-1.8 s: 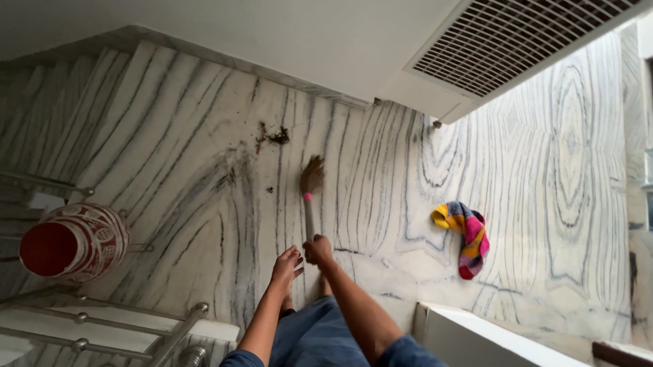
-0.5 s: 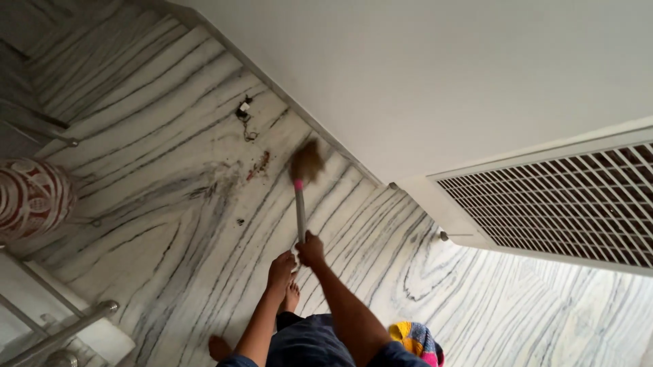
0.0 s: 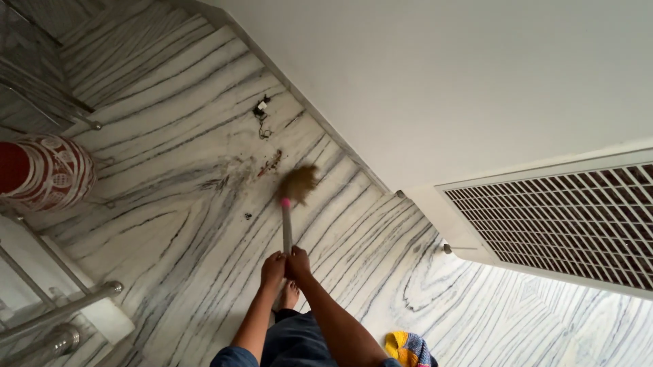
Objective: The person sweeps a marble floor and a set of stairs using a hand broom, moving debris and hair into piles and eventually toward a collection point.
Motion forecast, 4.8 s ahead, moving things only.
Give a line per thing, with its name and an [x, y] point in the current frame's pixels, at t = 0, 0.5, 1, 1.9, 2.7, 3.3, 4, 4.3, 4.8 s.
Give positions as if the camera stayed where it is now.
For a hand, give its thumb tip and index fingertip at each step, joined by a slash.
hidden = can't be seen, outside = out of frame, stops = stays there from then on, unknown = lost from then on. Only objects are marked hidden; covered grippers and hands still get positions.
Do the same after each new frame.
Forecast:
grass hand broom with grey handle and pink collar: [287, 206] [266, 182] [228, 217] [255, 211] [286, 261] [283, 250] [280, 186] [275, 166] [210, 179]
left hand: [285, 250]/[283, 246] [274, 257]/[275, 249] [263, 282]/[274, 279] [329, 246]/[330, 243] [353, 262]/[349, 259] [358, 260]/[355, 255] [334, 224]/[337, 226] [305, 232]/[306, 230] [238, 225]/[239, 219]
right hand: [285, 248]/[291, 243] [279, 262]/[290, 241] [263, 299]/[272, 271] [320, 244]/[311, 228] [348, 268]/[340, 258] [348, 258]/[342, 250] [339, 216]/[333, 205] [315, 206]/[314, 198] [249, 215]/[250, 208]

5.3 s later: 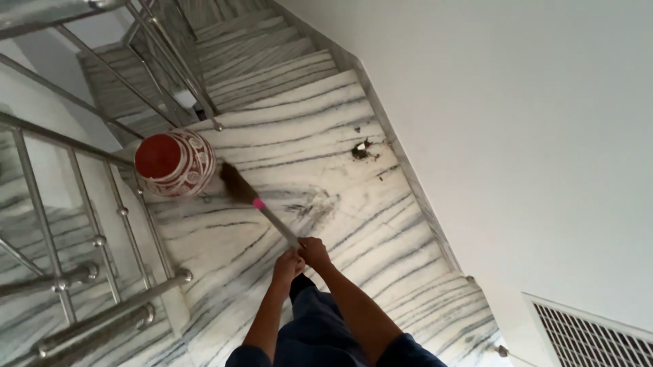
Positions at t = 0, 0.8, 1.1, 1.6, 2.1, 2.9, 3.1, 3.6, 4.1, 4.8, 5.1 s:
grass hand broom with grey handle and pink collar: [260, 205] [295, 126] [317, 105] [324, 135] [345, 286] [359, 237] [353, 183] [375, 187] [351, 132] [345, 147] [325, 122]
dark clump of hair and debris: [361, 150] [361, 150] [361, 150] [361, 150] [361, 150] [361, 150] [361, 150] [361, 150] [361, 150] [361, 150] [350, 121]
left hand: [299, 248]/[305, 243] [279, 196]/[276, 190] [287, 178]/[290, 174] [281, 194]/[284, 202] [291, 270]/[295, 269] [295, 225]/[299, 221] [298, 210]/[300, 207] [308, 196]/[311, 196] [298, 162]/[301, 162] [302, 175]/[299, 180] [291, 152]/[292, 163]
right hand: [298, 246]/[296, 235] [306, 173]/[311, 168] [313, 168]/[321, 162] [279, 199]/[292, 195] [287, 294]/[288, 299] [320, 251]/[317, 259] [313, 218]/[319, 222] [333, 210]/[340, 216] [303, 169]/[317, 174] [287, 174]/[300, 181] [288, 159]/[294, 160]

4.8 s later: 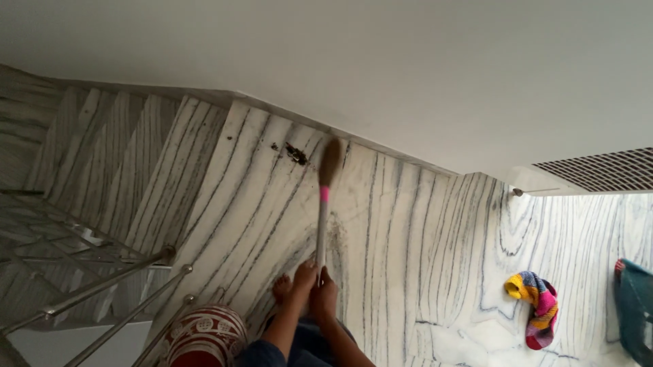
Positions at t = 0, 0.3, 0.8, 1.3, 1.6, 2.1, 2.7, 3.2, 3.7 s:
grass hand broom with grey handle and pink collar: [324, 199] [285, 191] [267, 165] [284, 202] [300, 193] [248, 206] [221, 200] [242, 153] [249, 157]
dark clump of hair and debris: [296, 154] [277, 143] [167, 109] [166, 115] stops
left hand: [319, 257]/[319, 259] [290, 248]/[297, 250] [289, 236]/[283, 232] [299, 253]/[303, 250] [321, 261]/[322, 257] [279, 269]/[284, 264] [258, 264]/[264, 260] [277, 234]/[274, 228] [289, 216]/[286, 210]
right hand: [314, 276]/[325, 264] [293, 254]/[295, 245] [289, 214]/[291, 210] [302, 251]/[305, 246] [324, 272]/[327, 256] [282, 269]/[285, 256] [263, 259]/[265, 246] [279, 206]/[283, 194] [299, 204]/[298, 195]

